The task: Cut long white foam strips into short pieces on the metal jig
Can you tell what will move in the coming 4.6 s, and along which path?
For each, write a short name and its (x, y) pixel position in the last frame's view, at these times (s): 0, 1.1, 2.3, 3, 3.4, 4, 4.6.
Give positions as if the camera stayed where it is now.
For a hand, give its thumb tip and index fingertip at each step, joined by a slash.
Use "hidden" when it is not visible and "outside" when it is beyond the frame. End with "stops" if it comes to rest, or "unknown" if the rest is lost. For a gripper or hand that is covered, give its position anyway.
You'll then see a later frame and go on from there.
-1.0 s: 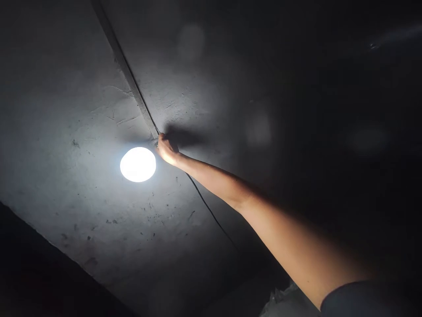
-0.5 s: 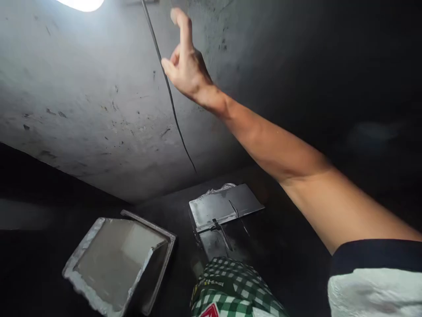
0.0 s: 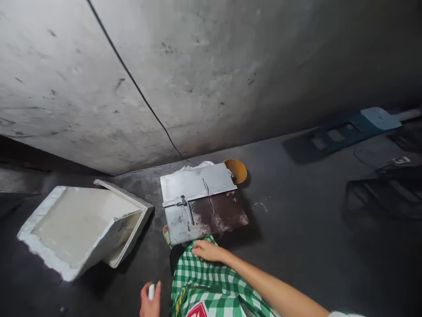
short white foam strip: (152, 291) (201, 200) (201, 198) (207, 197) stops
left hand: (157, 282)/(154, 282) (196, 202)/(194, 199) (197, 206)/(196, 199) (203, 198)/(202, 195) (203, 200)/(201, 196) (205, 202)/(203, 196) (208, 197)/(205, 196)
right hand: (195, 252)/(195, 255) (205, 198)/(203, 201) (204, 198)/(201, 202) (203, 198)/(202, 201) (208, 198)/(209, 199) (212, 197)/(210, 198) (217, 201)/(213, 200)

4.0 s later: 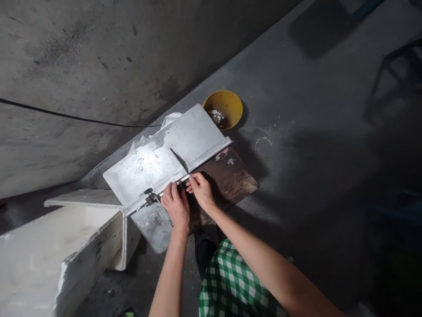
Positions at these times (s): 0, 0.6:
left hand: (182, 190)/(175, 182) (184, 180)/(180, 178)
right hand: (189, 177)/(188, 178) (199, 181)/(194, 178)

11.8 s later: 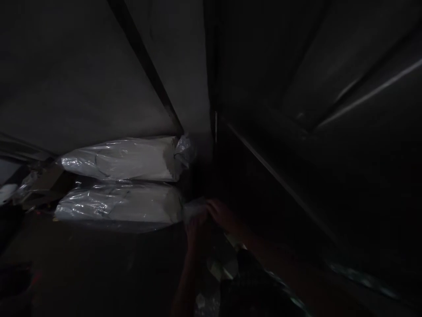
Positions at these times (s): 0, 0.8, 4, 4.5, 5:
plastic bag of long white foam strips: (122, 205) (130, 200) (138, 197) stops
left hand: (201, 222)/(195, 212) (188, 220)/(184, 220) (184, 220)/(182, 214) stops
right hand: (209, 208)/(204, 205) (182, 211)/(182, 212) (180, 214)/(182, 215) (183, 215)/(182, 214) (185, 213)/(185, 218)

